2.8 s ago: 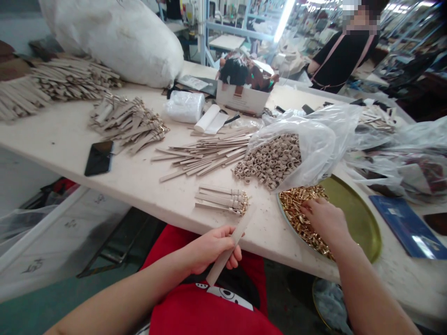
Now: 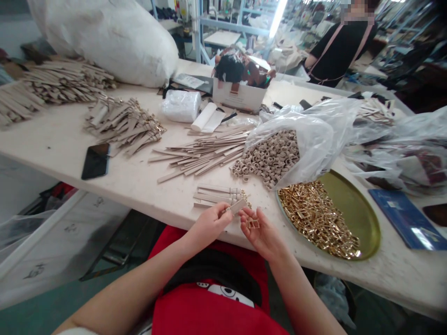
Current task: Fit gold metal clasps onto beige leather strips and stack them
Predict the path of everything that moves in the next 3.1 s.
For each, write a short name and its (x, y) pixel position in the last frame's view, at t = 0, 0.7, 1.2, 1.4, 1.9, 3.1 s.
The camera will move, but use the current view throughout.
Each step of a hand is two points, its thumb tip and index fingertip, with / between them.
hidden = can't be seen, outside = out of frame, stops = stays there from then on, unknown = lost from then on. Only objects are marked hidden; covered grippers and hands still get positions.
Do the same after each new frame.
beige leather strip: (219, 223) (228, 229) (235, 227) (232, 230) (229, 237) (233, 239)
gold metal clasp: (253, 223) (255, 219) (257, 216) (253, 220) (244, 227) (241, 229)
left hand: (233, 214)/(235, 218) (247, 219)/(247, 221) (245, 226)/(242, 235) (244, 228)/(241, 239) (246, 228)/(242, 232) (246, 234)/(240, 242)
right hand: (254, 210)/(246, 211) (248, 218)/(246, 212) (262, 216)/(258, 209) (258, 219)/(252, 213) (249, 224)/(247, 227) (247, 230)/(249, 234)

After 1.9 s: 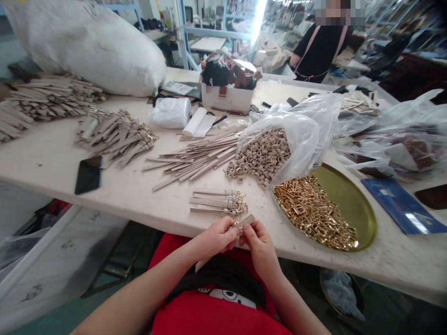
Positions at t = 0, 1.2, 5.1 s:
left hand: (241, 229)/(238, 234) (241, 236)/(236, 244) unknown

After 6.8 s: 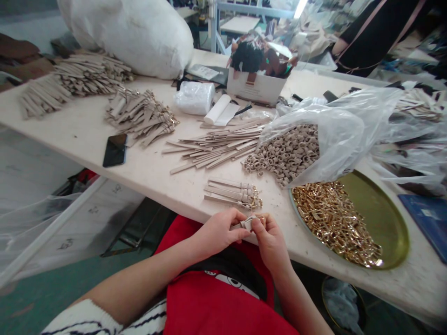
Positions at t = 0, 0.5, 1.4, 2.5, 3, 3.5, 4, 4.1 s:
beige leather strip: (242, 226) (241, 230) (240, 229) (237, 218) (226, 187) (227, 191) stops
gold metal clasp: (261, 220) (258, 222) (260, 230) (252, 218) hidden hidden hidden hidden
small beige leather loop: (246, 225) (249, 228) (245, 228) (246, 218) (240, 188) hidden hidden hidden
beige leather strip: hidden hidden hidden hidden (220, 156) (225, 175) (235, 234) (236, 237)
left hand: (250, 233)/(246, 226) (253, 234)/(248, 229) (251, 232)/(248, 230) (244, 220)/(238, 225) (219, 161)/(217, 160) (216, 181)/(218, 179) (250, 228)/(251, 225) (249, 229)/(252, 221)
right hand: (256, 218)/(255, 221) (254, 222)/(254, 223) (250, 226)/(253, 223) (256, 215)/(250, 214) (247, 190)/(245, 186) (271, 190)/(262, 184) (292, 193)/(290, 190) (300, 188)/(301, 186)

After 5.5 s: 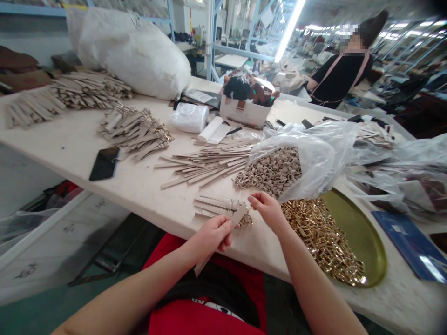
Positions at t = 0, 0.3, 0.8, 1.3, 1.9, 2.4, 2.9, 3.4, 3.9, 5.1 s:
beige leather strip: (221, 239) (226, 233) (231, 247) (225, 263) (237, 253) (237, 244) (237, 236) (229, 252) (226, 254) (224, 254)
gold metal clasp: hidden hidden (304, 259) (304, 259) (304, 255) (290, 247) (272, 235) (244, 240) (238, 241) (236, 248)
small beige leather loop: (250, 199) (252, 219) (247, 238) (240, 249) (240, 251) (242, 241) (243, 230) hidden hidden hidden
left hand: (234, 222)/(235, 230) (234, 227)/(231, 236) (245, 236)/(243, 225) (242, 255)/(248, 242) (253, 261)/(248, 252) unknown
right hand: (250, 198)/(249, 200) (251, 218)/(249, 219) (247, 241)/(246, 244) (269, 256)/(267, 253) (300, 266)/(300, 266) unknown

